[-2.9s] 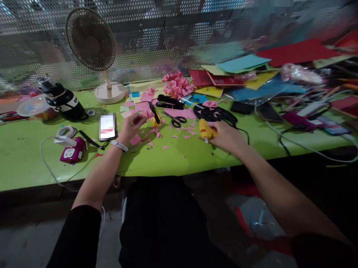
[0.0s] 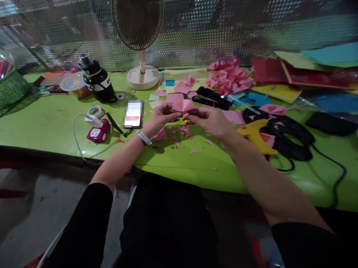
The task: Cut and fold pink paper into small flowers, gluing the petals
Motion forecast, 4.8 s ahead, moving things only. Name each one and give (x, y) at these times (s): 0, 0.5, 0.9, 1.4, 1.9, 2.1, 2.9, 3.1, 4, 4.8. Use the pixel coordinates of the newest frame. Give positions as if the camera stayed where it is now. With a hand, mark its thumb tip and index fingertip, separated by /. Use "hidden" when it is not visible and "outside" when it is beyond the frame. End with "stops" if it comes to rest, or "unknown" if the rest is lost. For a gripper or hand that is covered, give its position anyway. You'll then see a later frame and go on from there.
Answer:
left hand: (183, 115)/(176, 111) (183, 114)/(176, 110) (183, 114)/(176, 110) (183, 114)/(178, 111) (183, 115)/(182, 115) (183, 116)/(184, 114) (183, 117)/(184, 116) (183, 115)/(182, 115) (183, 117)/(183, 115) (177, 112)/(184, 109)
right hand: (184, 118)/(183, 115) (185, 116)/(185, 114) (185, 115)/(185, 112) (185, 115)/(189, 113) (188, 111)/(190, 111) (187, 112)/(189, 111) (188, 109)/(190, 111) (189, 110)/(196, 102) (196, 108)/(196, 102) (197, 104)/(196, 100)

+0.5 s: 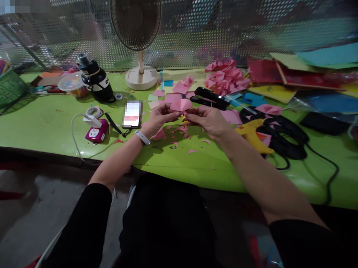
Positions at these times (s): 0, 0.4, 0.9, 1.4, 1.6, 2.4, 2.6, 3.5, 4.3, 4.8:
left hand: (182, 114)/(174, 110) (181, 114)/(174, 110) (182, 114)/(177, 111) (182, 115)/(181, 115) (182, 116)/(183, 114) (181, 117)/(183, 116) (181, 115)/(180, 115) (181, 117)/(182, 115) (175, 112)/(182, 109) (176, 113)/(181, 107)
right hand: (183, 116)/(184, 114) (183, 115)/(183, 112) (183, 115)/(187, 113) (186, 111)/(188, 111) (186, 112)/(188, 111) (186, 109)/(189, 111) (187, 110)/(194, 102) (194, 108)/(194, 102) (195, 104)/(195, 101) (192, 108)/(198, 102)

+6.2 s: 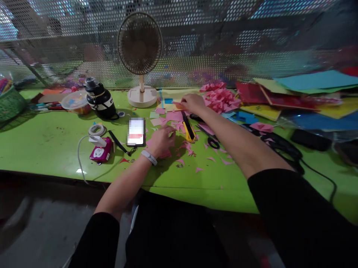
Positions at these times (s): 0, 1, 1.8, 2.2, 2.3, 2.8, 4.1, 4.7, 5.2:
folded pink paper piece: (180, 106) (188, 135) (192, 135) (193, 133) (193, 133) (193, 133) (193, 134) (199, 129) (190, 130)
left hand: (175, 134)/(178, 134) (187, 133)/(189, 124) (187, 129)/(189, 120) (185, 128)/(187, 121) (185, 128)/(186, 120) (187, 130)/(187, 120) (186, 137)/(184, 125) (178, 130)/(175, 119) (178, 126)/(177, 129)
right hand: (182, 103)/(181, 104) (193, 132)/(191, 132) (190, 136)/(192, 137) (190, 136)/(192, 137) (190, 135)/(192, 136) (191, 135)/(188, 135) (192, 138)/(196, 142) (197, 131)/(201, 136) (195, 138)/(193, 128)

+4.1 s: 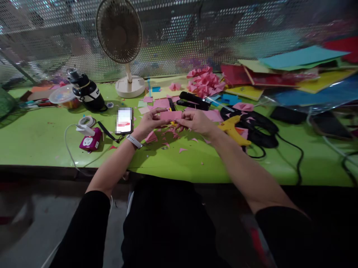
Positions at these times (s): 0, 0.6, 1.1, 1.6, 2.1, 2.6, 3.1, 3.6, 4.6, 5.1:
folded pink paper piece: (171, 116) (175, 110) (168, 112) (167, 120) (170, 120) (173, 117) (174, 119) (172, 119) (166, 117) (165, 115)
black scissors: (203, 122) (203, 122) (203, 122) (203, 122) (203, 122) (203, 122) (203, 122) (203, 122) (196, 121) (196, 120)
left hand: (169, 122)/(167, 111) (161, 115)/(159, 106) (161, 112)/(160, 115) (167, 119)/(162, 122) (171, 124)/(173, 123) (172, 121)/(175, 122) (172, 121)/(173, 124) (175, 125)/(173, 126) (168, 118)/(165, 121) (167, 117)/(165, 119)
right hand: (173, 122)/(177, 125) (177, 115)/(183, 120) (176, 122)/(174, 112) (174, 125)/(167, 126) (170, 121)/(174, 119) (171, 119)/(175, 119) (175, 115)/(178, 117) (173, 116)/(177, 121) (195, 120)/(200, 121) (196, 126)/(203, 126)

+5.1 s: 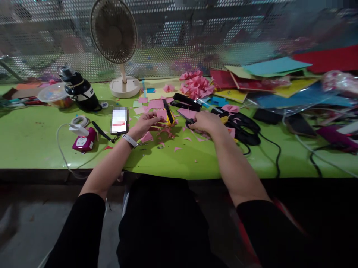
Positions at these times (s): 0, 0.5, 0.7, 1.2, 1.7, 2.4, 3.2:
black scissors: (189, 121) (182, 114) (176, 118) (173, 119) stops
right hand: (189, 126)/(196, 127) (184, 124)/(188, 120) (172, 123)/(180, 122) (170, 125)/(172, 127) stops

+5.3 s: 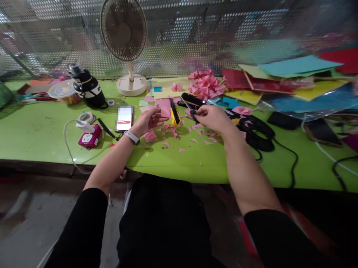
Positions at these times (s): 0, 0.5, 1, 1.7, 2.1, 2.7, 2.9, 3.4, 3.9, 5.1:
folded pink paper piece: (163, 112) (164, 111) (165, 110) (153, 101) (158, 106) (167, 116) (172, 119) (167, 113) (163, 110) (163, 114)
black scissors: (191, 112) (193, 119) (197, 123) (197, 123) (197, 123) (197, 123) (197, 123) (197, 123) (197, 123) (191, 128)
left hand: (160, 107)/(162, 113) (160, 110)/(156, 110) (166, 113)/(162, 110) (156, 102)/(154, 106) (150, 127)/(144, 121) (166, 117)/(161, 114) (171, 120)/(166, 117) (173, 111)/(168, 115) (169, 113)/(164, 114) (166, 112)/(162, 114)
right hand: (188, 117)/(195, 118) (193, 124)/(199, 124) (186, 120)/(189, 119) (174, 131)/(175, 129) (174, 137)/(175, 136) (173, 124)/(176, 123) (171, 125)/(174, 124) (188, 107)/(189, 109) (237, 121)/(239, 120) (195, 132)/(203, 133)

